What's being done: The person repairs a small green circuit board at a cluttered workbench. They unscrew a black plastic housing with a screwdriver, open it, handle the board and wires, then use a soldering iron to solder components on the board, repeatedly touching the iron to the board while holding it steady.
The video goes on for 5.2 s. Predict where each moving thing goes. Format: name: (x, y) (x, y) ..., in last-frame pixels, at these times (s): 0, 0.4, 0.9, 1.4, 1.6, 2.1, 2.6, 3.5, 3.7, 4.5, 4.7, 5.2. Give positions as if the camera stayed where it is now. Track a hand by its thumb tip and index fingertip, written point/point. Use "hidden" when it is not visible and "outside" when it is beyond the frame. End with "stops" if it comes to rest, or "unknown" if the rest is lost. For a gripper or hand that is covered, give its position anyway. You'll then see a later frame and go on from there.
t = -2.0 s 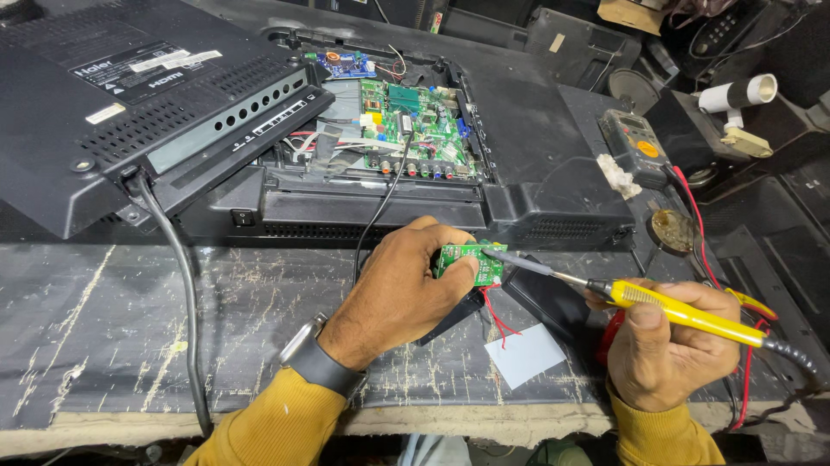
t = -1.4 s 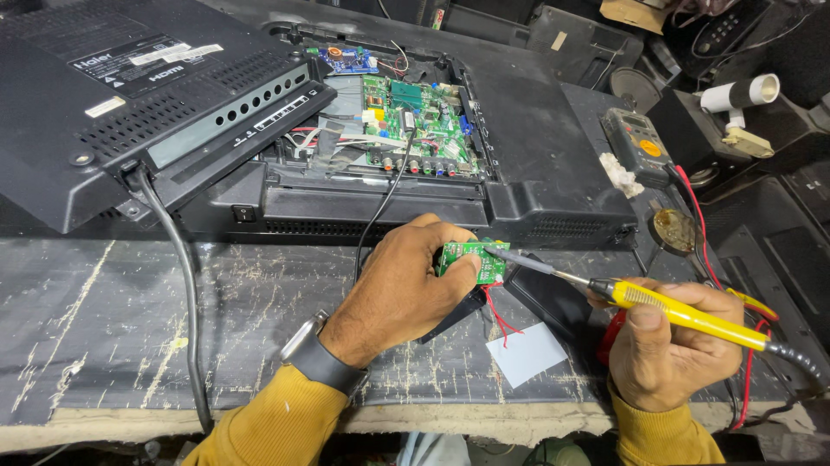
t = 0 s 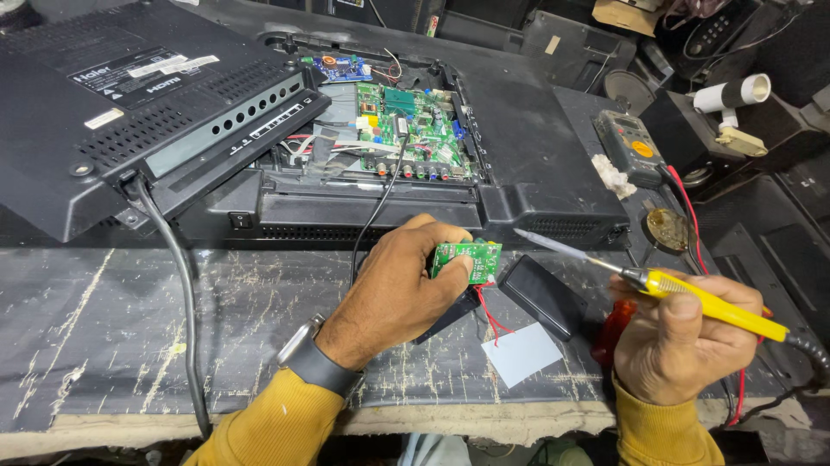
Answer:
small green circuit board with red wires: (467, 261) (467, 266) (475, 269) (465, 256) (464, 253) (465, 256) (466, 258) (466, 257) (466, 255) (468, 254) (466, 255) (438, 262)
yellow soldering iron: (669, 286) (655, 291) (661, 292) (643, 294) (641, 287) (638, 287) (639, 289) (637, 291) (635, 300) (656, 313) (669, 298) (789, 248)
left hand: (466, 262)/(465, 247) (465, 267)/(464, 222) (480, 274)/(476, 244) (474, 264)/(467, 247) (474, 265)/(461, 246) (476, 267)/(464, 246) (476, 266)/(465, 244) (476, 264)/(469, 242) (477, 262)/(469, 242) (480, 263)/(468, 241) (476, 262)/(468, 245) (457, 271)/(455, 258)
right hand: (685, 293)/(690, 289) (667, 296)/(677, 288) (676, 303)/(686, 295) (659, 301)/(669, 294) (655, 293)/(661, 294) (649, 292)/(659, 291) (652, 293)/(660, 293) (650, 298)/(664, 295) (647, 306)/(671, 303) (672, 320)/(692, 319) (689, 307)/(700, 300) (803, 227)/(782, 242)

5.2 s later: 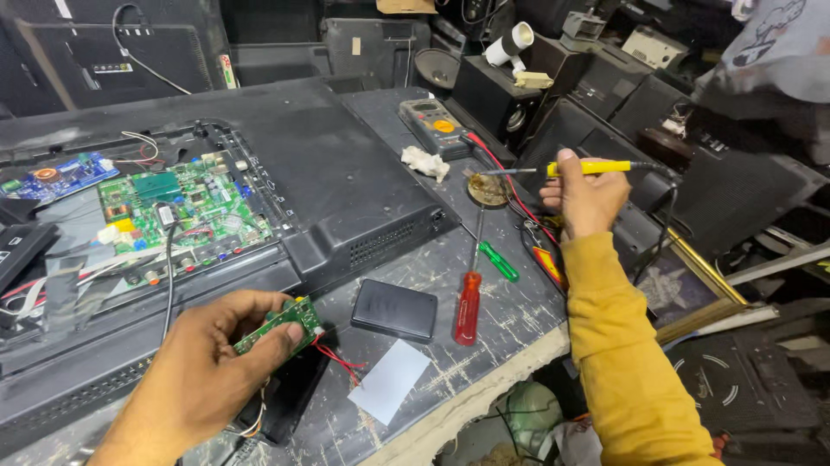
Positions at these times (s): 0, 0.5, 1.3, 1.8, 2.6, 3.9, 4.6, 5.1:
small green circuit board with red wires: (279, 328) (283, 327) (293, 315) stops
yellow soldering iron: (568, 168) (551, 177) (454, 249) (452, 253) (468, 243) (460, 265) (461, 267) (474, 257)
right hand: (568, 149)/(562, 165) (544, 165)/(549, 174) (463, 244)/(474, 241) (461, 250)/(473, 246) (480, 236)/(486, 238) (468, 263)/(486, 250) (473, 262)/(491, 245) (485, 256)/(497, 249)

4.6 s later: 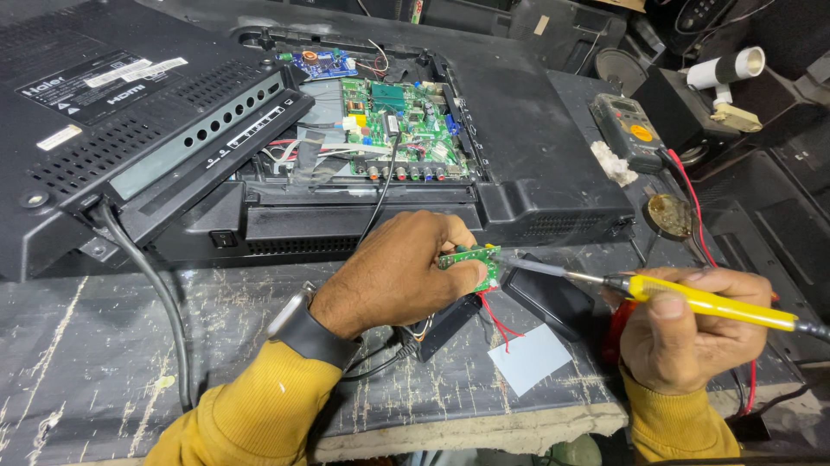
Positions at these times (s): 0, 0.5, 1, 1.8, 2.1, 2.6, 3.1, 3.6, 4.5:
yellow soldering iron: (654, 289) (666, 285) (643, 284) (637, 286) (638, 287) (638, 279) (630, 273) (671, 262) (668, 258)
left hand: (478, 273)/(464, 260) (486, 277)/(469, 255) (457, 280)/(445, 267) (463, 274)/(451, 254) (460, 276)/(448, 257) (457, 276)/(447, 258) (458, 279)/(448, 259) (463, 282)/(455, 272) (447, 307)/(455, 259)
right hand: (678, 290)/(700, 280) (688, 289)/(698, 287) (665, 294)/(674, 282) (657, 295)/(674, 287) (656, 293)/(675, 282) (658, 284)/(664, 281) (650, 273)/(652, 279) (700, 260)/(683, 267) (700, 261)/(679, 261)

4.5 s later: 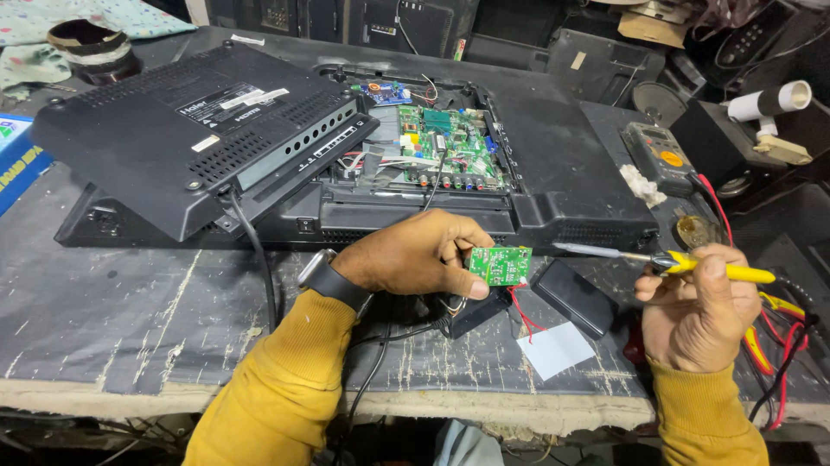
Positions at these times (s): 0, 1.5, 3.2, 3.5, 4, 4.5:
small green circuit board with red wires: (499, 265) (490, 272) (486, 273) (464, 275) (493, 272) (496, 272)
yellow soldering iron: (687, 264) (700, 286) outside outside outside outside
left hand: (482, 293)/(490, 256) (462, 216)/(472, 246) (472, 313)/(503, 254) (472, 300)/(489, 249) (487, 300)/(516, 252) (495, 300)/(513, 253)
right hand: (717, 266)/(699, 268) (764, 281)/(711, 288) outside outside outside (670, 337)/(697, 316)

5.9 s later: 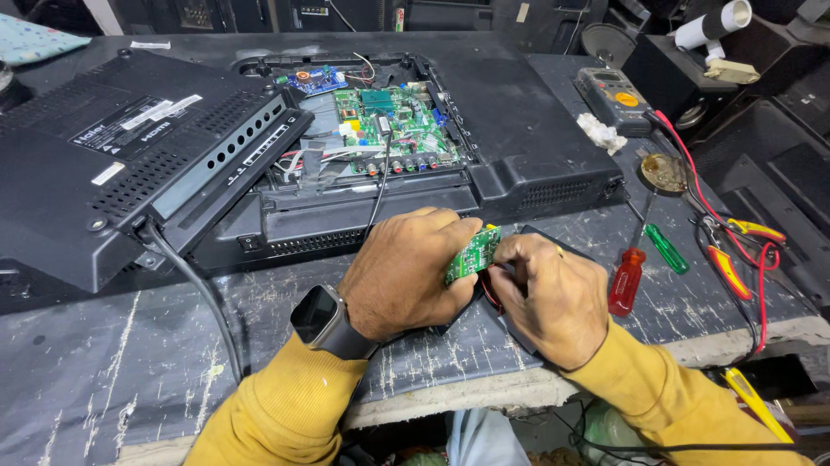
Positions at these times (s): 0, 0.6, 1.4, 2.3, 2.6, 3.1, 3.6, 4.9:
small green circuit board with red wires: (472, 255) (471, 252) (467, 250) (480, 290) (478, 290) (483, 283) (482, 285) (487, 304)
left hand: (467, 282)/(479, 232) (466, 277)/(471, 227) (470, 279)/(479, 232) (501, 359)/(510, 297) (506, 358)/(487, 327) (504, 346)/(497, 339) (509, 349)/(492, 324) (481, 338)/(475, 331)
right hand: (491, 269)/(509, 253) (492, 261)/(530, 249) (631, 251)/(651, 235) (513, 295)/(502, 282) (520, 294)/(517, 287) (525, 292)/(523, 286) (528, 292)/(523, 288) (654, 349)/(646, 344)

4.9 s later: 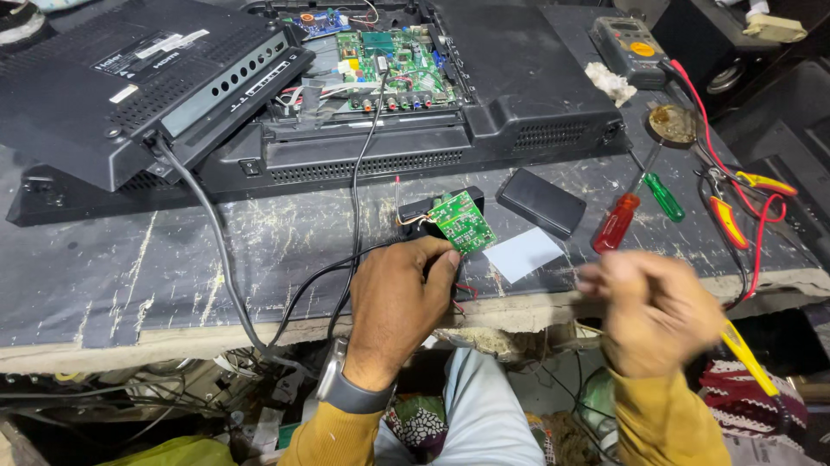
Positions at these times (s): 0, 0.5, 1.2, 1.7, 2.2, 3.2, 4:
small green circuit board with red wires: (462, 223) (455, 216) (467, 199) stops
yellow soldering iron: (738, 344) (737, 337) (674, 323) (608, 300) (604, 303) (628, 288) (608, 290)
left hand: (453, 252)/(451, 250) (447, 248)/(445, 253) (475, 238)/(472, 242) (472, 237)/(470, 241) (472, 237)/(468, 242) (471, 244)/(472, 238) (468, 235)/(471, 238)
right hand: (621, 269)/(616, 267) (778, 341)/(733, 336) (688, 331)/(686, 316) (608, 299)/(610, 284) (600, 303)/(607, 287) (635, 288)/(624, 279) (608, 290)/(607, 276)

